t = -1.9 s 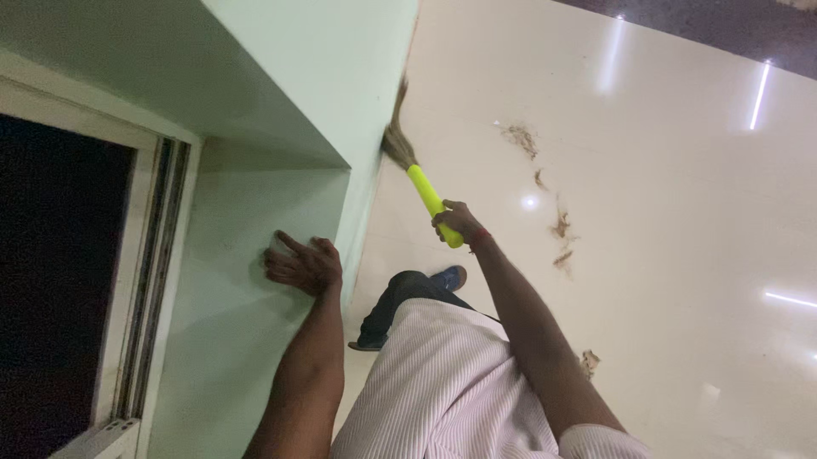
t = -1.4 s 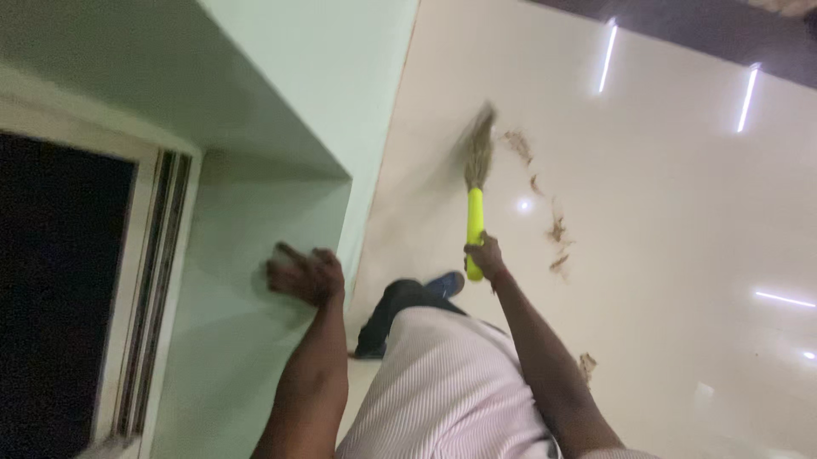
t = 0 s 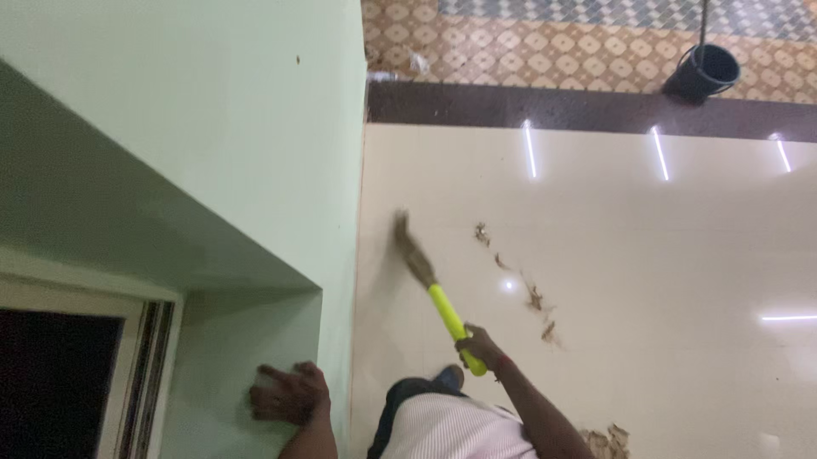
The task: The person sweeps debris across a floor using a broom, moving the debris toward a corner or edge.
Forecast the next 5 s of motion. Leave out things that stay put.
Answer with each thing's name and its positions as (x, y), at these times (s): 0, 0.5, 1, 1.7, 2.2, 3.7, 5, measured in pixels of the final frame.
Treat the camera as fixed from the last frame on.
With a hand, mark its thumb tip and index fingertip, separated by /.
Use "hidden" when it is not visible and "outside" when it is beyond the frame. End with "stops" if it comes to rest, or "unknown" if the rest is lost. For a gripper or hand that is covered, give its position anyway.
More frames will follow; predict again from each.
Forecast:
grass broom with neon yellow handle: (435, 291) (421, 326) (446, 302) (431, 318) (451, 297) (456, 314) (409, 308)
right hand: (453, 342)/(455, 328) (438, 365)/(435, 370) (455, 354)/(459, 356) (446, 350)/(445, 355) (461, 328)/(461, 333) (471, 347)/(470, 352) (427, 353)/(429, 350)

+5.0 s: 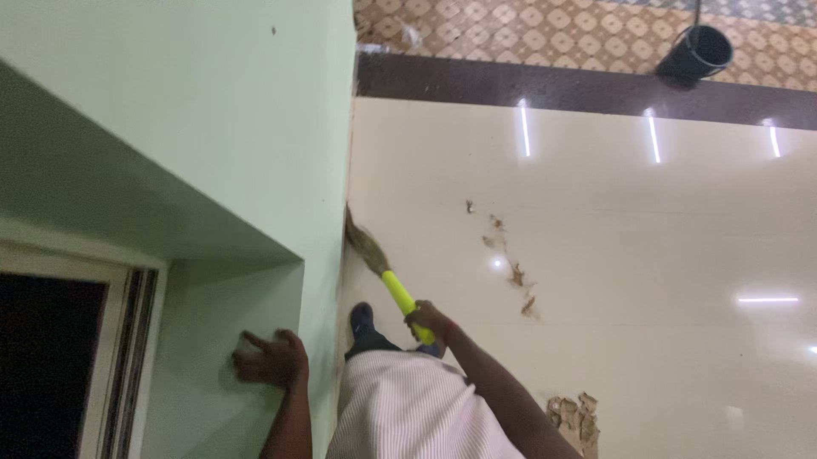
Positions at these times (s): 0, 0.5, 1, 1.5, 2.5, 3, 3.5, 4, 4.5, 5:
grass broom with neon yellow handle: (388, 277) (447, 277) (460, 283) (378, 258) (544, 279) (497, 232) (380, 224) (459, 222) (510, 209) (396, 197)
small brown scraps and dust: (506, 256) (506, 256) (506, 256) (506, 256) (526, 252) (529, 264) stops
left hand: (274, 327)/(235, 332) (361, 330)/(350, 338) (361, 330)/(355, 332) (358, 328)/(355, 331) (387, 329)/(388, 342) (385, 292)/(383, 297) (359, 302)/(355, 311) (370, 283)/(365, 290) (393, 259)/(384, 274) (376, 265)/(373, 271)
right hand: (404, 319)/(406, 317) (445, 316)/(444, 320) (451, 344)/(453, 345) (399, 315)/(403, 313) (537, 324)/(533, 325) (517, 300)/(519, 299) (404, 256)/(407, 256) (467, 263)/(469, 265) (500, 263)/(510, 260) (427, 237)/(427, 228)

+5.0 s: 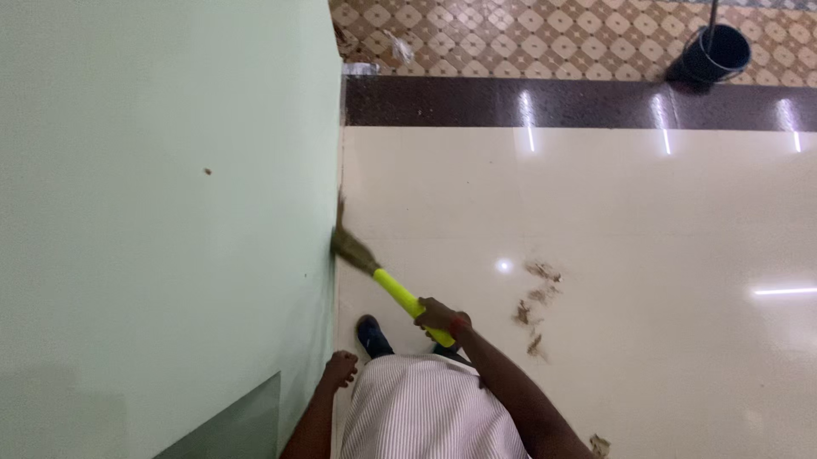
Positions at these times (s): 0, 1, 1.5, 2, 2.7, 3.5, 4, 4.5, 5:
grass broom with neon yellow handle: (380, 274) (474, 283) (416, 250) (379, 268) (454, 261) (429, 222) (387, 232) (443, 240) (483, 224)
left hand: (361, 353)/(359, 357) (379, 317)/(374, 321) (357, 376)/(352, 388) (345, 372)/(343, 377) (370, 331)/(365, 336) (375, 318)/(368, 326) (354, 328)/(350, 337) (360, 302)/(356, 312) (361, 297)/(356, 305)
right hand: (415, 321)/(416, 307) (466, 324)/(469, 328) (425, 306)/(432, 299) (395, 305)/(400, 300) (454, 300)/(456, 304) (440, 273)/(447, 264) (399, 268)/(403, 264) (444, 276)/(450, 279) (474, 277)/(482, 272)

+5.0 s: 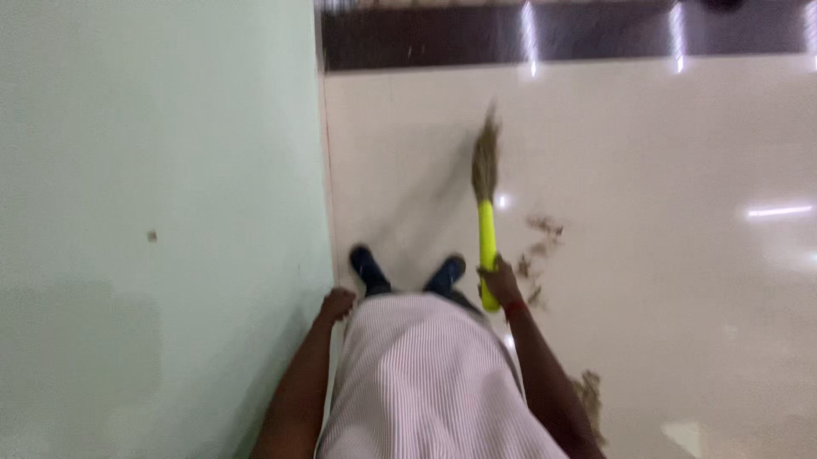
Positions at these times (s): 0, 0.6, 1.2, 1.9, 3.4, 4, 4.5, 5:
grass broom with neon yellow handle: (485, 208) (375, 220) (486, 251) (449, 263) (383, 260) (410, 190) (483, 194) (444, 188)
left hand: (359, 291)/(355, 297) (352, 314)/(347, 319) (377, 262)/(371, 267) (342, 292)/(333, 304) (424, 329)/(426, 335) (384, 313)/(387, 315) (378, 296)/(376, 303) (381, 306)/(375, 312)
right hand: (476, 267)/(485, 260) (404, 265)/(406, 249) (479, 287)/(477, 289) (460, 316)/(461, 313) (432, 228)/(422, 225) (460, 205)/(451, 194) (480, 231)/(483, 232) (472, 247)/(476, 226)

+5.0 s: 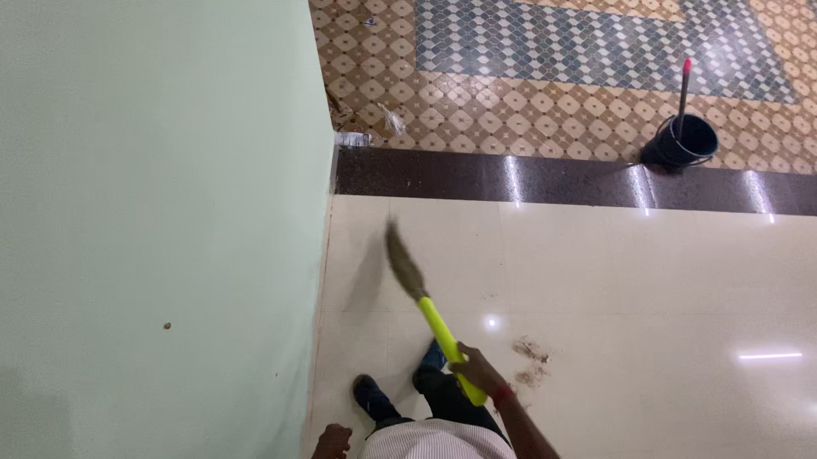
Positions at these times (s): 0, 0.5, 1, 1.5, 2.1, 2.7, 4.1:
grass broom with neon yellow handle: (426, 305) (400, 305) (467, 289) (459, 271) (373, 261) (438, 270) (368, 246)
left hand: (355, 426)/(348, 433) (361, 409)/(355, 419) (366, 367)/(371, 380) (366, 336)/(362, 344) (345, 353)/(343, 364) (348, 336)/(345, 345) (321, 340)/(318, 349)
right hand: (450, 366)/(455, 344) (425, 333)/(428, 337) (478, 323)/(479, 329) (468, 321)/(472, 324) (396, 296)/(399, 287) (443, 307)/(441, 309) (379, 288)/(382, 280)

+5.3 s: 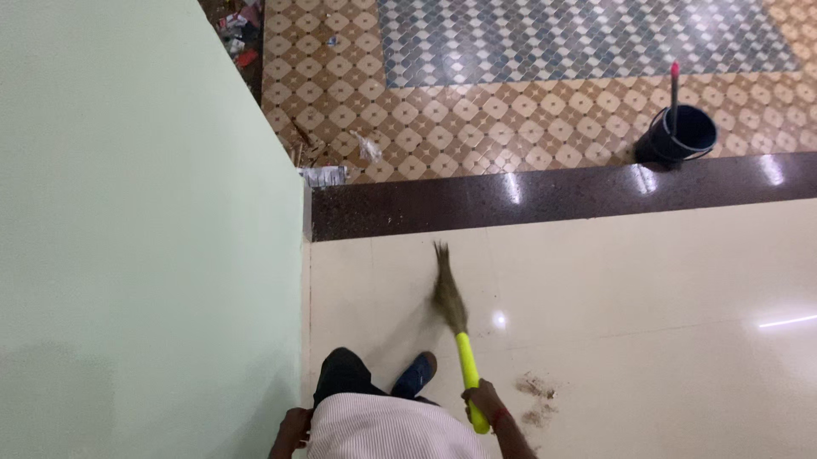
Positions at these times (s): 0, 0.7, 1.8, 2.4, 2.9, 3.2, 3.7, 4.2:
grass broom with neon yellow handle: (462, 337) (345, 289) (440, 312) (329, 262) (386, 266) (423, 273) (411, 248) (340, 241)
left hand: (318, 408)/(318, 423) (308, 385)/(307, 388) (325, 323)/(319, 332) (303, 335)/(303, 342) (307, 362)/(303, 374) (318, 320)/(315, 327) (316, 318)/(315, 325) (299, 313)/(300, 324)
right hand: (458, 389)/(465, 387) (371, 338)/(376, 333) (418, 362)/(426, 362) (341, 308)/(348, 295) (383, 304)/(387, 304) (411, 308)/(414, 313) (398, 299)/(406, 294) (356, 283)/(360, 276)

